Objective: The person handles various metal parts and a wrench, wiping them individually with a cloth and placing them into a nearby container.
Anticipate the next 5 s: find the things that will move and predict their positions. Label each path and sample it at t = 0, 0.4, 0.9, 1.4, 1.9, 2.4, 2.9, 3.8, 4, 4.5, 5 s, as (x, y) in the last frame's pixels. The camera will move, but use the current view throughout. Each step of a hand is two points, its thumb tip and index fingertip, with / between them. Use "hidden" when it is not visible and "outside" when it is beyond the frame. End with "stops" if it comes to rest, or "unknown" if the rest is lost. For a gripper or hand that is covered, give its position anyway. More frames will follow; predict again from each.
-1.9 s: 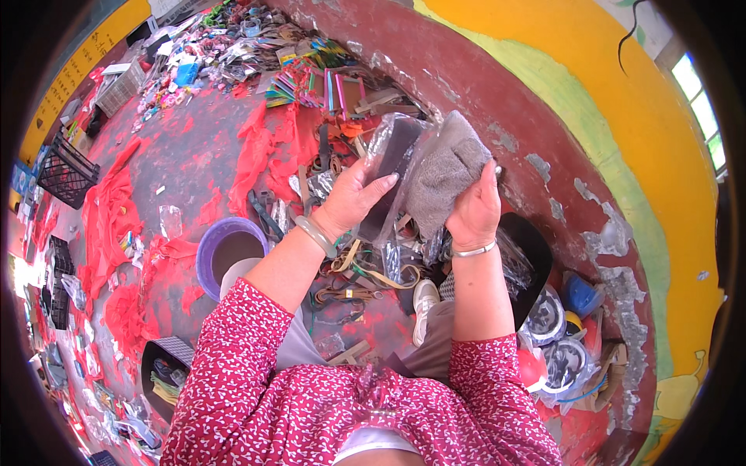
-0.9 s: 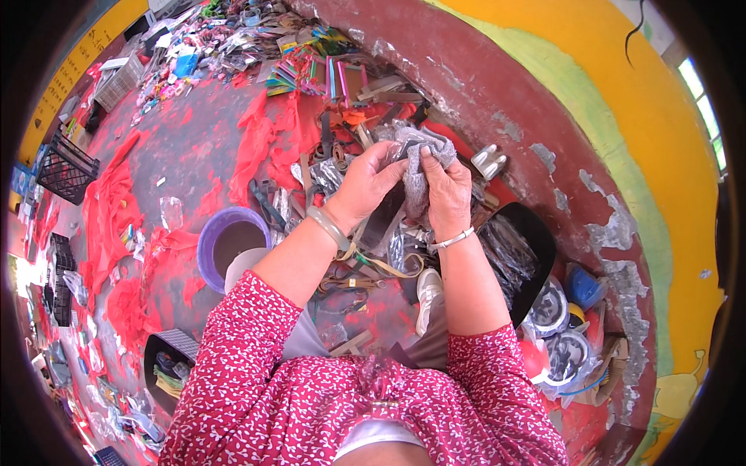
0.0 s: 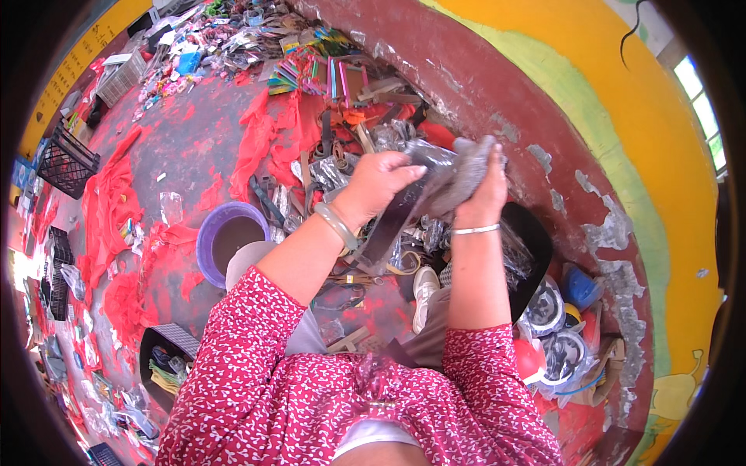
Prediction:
long black strip in clear plastic sleeve: (402, 205) (381, 179) (371, 171) (388, 203) (382, 195) (348, 159) (328, 159) (357, 140) (366, 140) (357, 120) (325, 122)
grey cloth: (464, 175) (430, 162) (447, 155) (411, 159) (391, 179) (377, 225) (391, 235) (389, 204) (391, 212) (407, 229) (401, 176)
left hand: (417, 171)/(422, 166) (380, 128)/(384, 119) (371, 121)/(383, 125) (407, 146)/(416, 145) (378, 123)/(394, 128) (309, 94)/(326, 95) (269, 92)/(280, 89) (342, 112)/(358, 110) (345, 112)/(369, 107) (369, 127)/(382, 116) (392, 137)/(384, 127)
right hand: (493, 146)/(471, 139) (476, 142)/(439, 125) (465, 145)/(455, 130) (400, 166)/(397, 145) (382, 171)/(377, 163) (362, 212)/(359, 209) (379, 234)/(366, 213) (382, 193)/(377, 172) (393, 178)/(382, 173) (411, 168)/(385, 180) (400, 171)/(402, 149)

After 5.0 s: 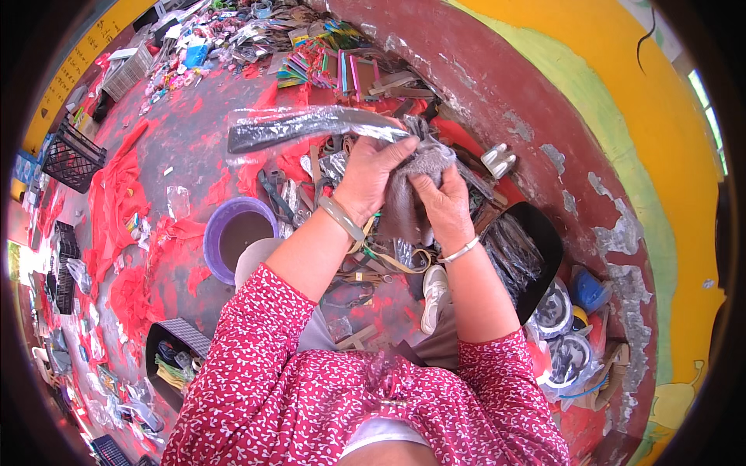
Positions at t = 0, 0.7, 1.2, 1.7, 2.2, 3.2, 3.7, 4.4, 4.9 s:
long black strip in clear plastic sleeve: (338, 120) (361, 109) (319, 105) (330, 103) (366, 111) (438, 144) (423, 138) (409, 153) (345, 127)
grey cloth: (417, 177) (421, 184) (458, 180) (460, 182) (376, 172) (436, 212) (427, 210) (407, 228) (423, 189)
left hand: (409, 137)/(400, 126) (388, 119)/(394, 120) (323, 95)/(333, 99) (337, 100)/(346, 99) (370, 118)/(397, 120) unknown
right hand: (416, 172)/(419, 150) (433, 155)/(432, 159) (496, 149)/(482, 149) (486, 155)/(476, 133) (389, 197)/(382, 163) (456, 173)/(441, 160) (455, 172)/(429, 161) (443, 179)/(406, 164) (444, 164)/(430, 156)

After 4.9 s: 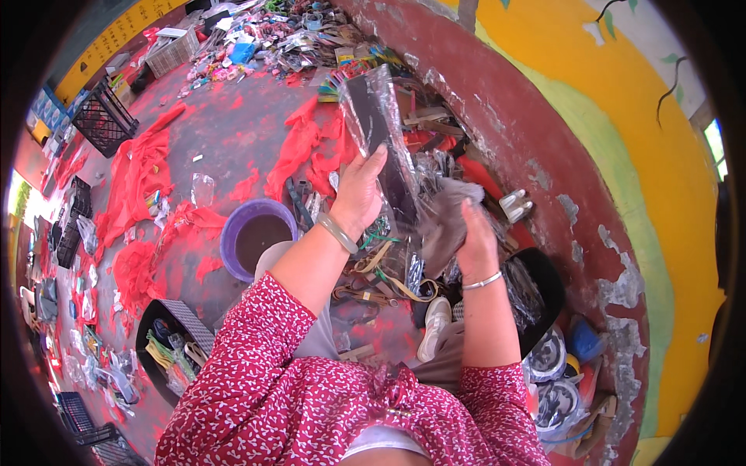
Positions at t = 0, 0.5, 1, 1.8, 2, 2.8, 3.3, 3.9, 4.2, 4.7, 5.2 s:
long black strip in clear plastic sleeve: (385, 151) (420, 189) (416, 222) (455, 239) (460, 239) (451, 164) (434, 169) (428, 176) (410, 192) (412, 213) (409, 214)
grey cloth: (444, 219) (472, 212) (418, 177) (484, 203) (492, 206) (455, 200) (446, 212) (453, 205) (503, 198) (478, 203) (463, 224)
left hand: (385, 151)/(394, 146) (424, 194)/(430, 185) (425, 200)/(435, 186) (451, 247)/(463, 237) (449, 251)/(459, 244) (432, 210)/(442, 189) (440, 181)/(443, 169) (434, 179)/(440, 171) (408, 163)/(419, 162) (415, 173)/(423, 172) (412, 173)/(419, 173)
right hand: (467, 200)/(455, 190) (504, 193)/(518, 176) (476, 202)/(471, 191) (502, 197)/(506, 189) (515, 197)/(509, 190) (479, 192)/(463, 176) (445, 190)/(450, 175) (463, 180)/(466, 172) (493, 192)/(504, 180) (491, 189)/(494, 182) (491, 202)/(497, 217)

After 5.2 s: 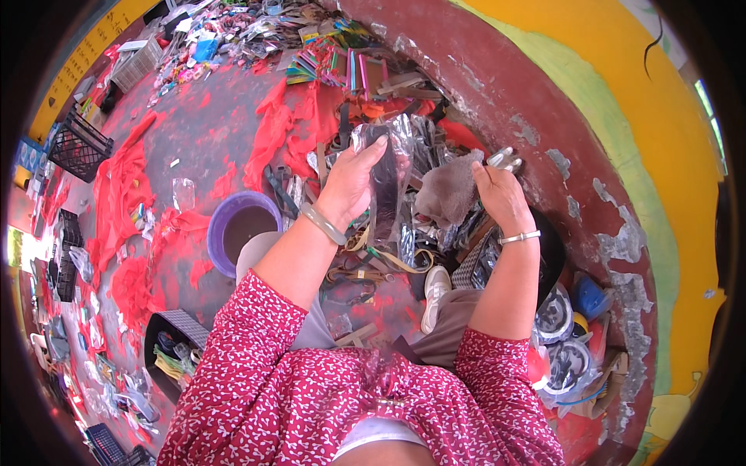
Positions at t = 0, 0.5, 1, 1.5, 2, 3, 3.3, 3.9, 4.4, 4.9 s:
long black strip in clear plastic sleeve: (386, 186) (386, 185) (388, 192) (396, 248) (403, 148) (390, 160) (378, 165) (346, 170) (372, 149) (357, 138)
grey cloth: (448, 190) (466, 180) (470, 189) (380, 197) (401, 189) (393, 217) (394, 229) (406, 246) (394, 223) (397, 208)
left hand: (383, 142)/(392, 141) (387, 144)/(396, 145) (394, 153)/(404, 153) (395, 181)/(402, 176) (405, 154)/(412, 142) (391, 145)/(398, 143) (363, 126)/(374, 121) (279, 95)/(300, 91) (373, 129)/(391, 135) (352, 119)/(372, 115)
right hand: (475, 163)/(484, 178) (496, 153)/(498, 174) (489, 150)/(493, 158) (405, 185)/(394, 163) (404, 167)/(417, 143) (388, 189)/(383, 181) (381, 206)/(376, 198) (399, 248)/(390, 229) (388, 198)/(383, 190) (399, 185)/(393, 174)

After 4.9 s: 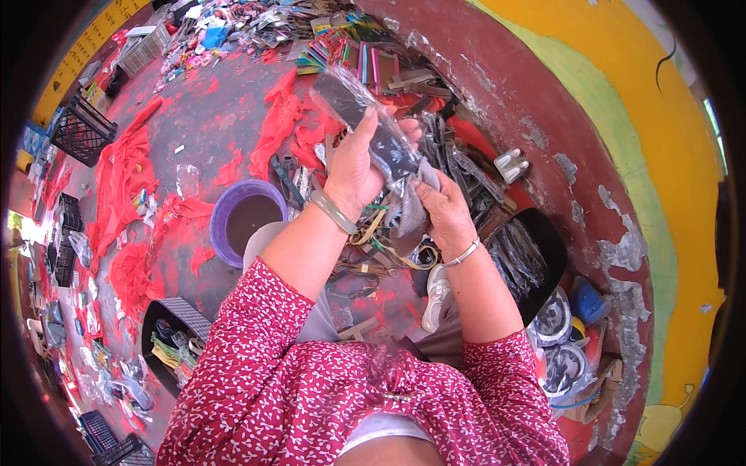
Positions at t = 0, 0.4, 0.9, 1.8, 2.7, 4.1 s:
long black strip in clear plastic sleeve: (375, 130) (380, 122) (330, 108) (386, 117) (372, 98) (324, 113)
grey cloth: (411, 204) (417, 235) (419, 183) (420, 185) (432, 185) (453, 167)
left hand: (372, 112)/(391, 109) (402, 137)/(416, 124) (354, 105)/(359, 117) (390, 117)/(402, 124) (378, 104)/(392, 106) (354, 112)/(337, 105)
right hand: (415, 180)/(408, 169) (436, 170)/(414, 175) (459, 166)/(417, 159) (418, 165)/(416, 166) (433, 154)/(440, 155) (483, 140)/(458, 141)

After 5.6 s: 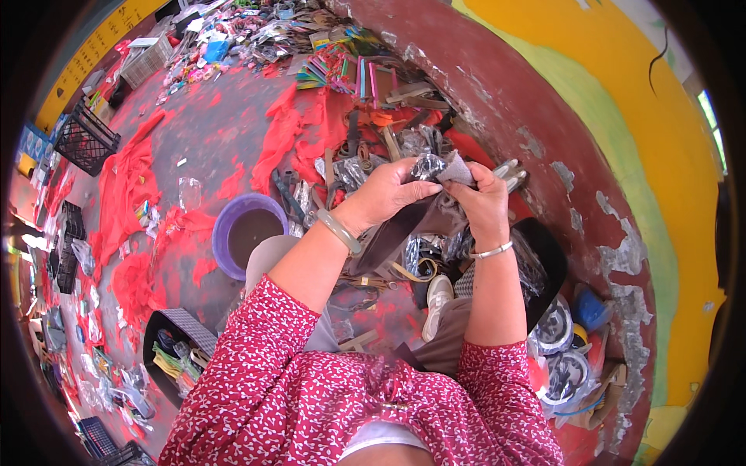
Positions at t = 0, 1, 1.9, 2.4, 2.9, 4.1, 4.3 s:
long black strip in clear plastic sleeve: (400, 221) (393, 197) (398, 226) (394, 227) (393, 209) stops
grey cloth: (452, 181) (476, 191) (436, 187) (441, 191) (511, 205) (440, 199) (443, 202)
left hand: (436, 189)/(442, 170) (404, 162)/(409, 156) (427, 207)/(432, 192) (427, 217)/(436, 197) (413, 196)/(420, 180) (403, 163)/(418, 165) (399, 161)/(415, 163)
right hand: (446, 184)/(447, 170) (488, 173)/(489, 161) (430, 189)/(432, 175) (441, 172)/(447, 182) (548, 159)/(532, 157) (433, 187)/(432, 185) (434, 188)/(434, 185)

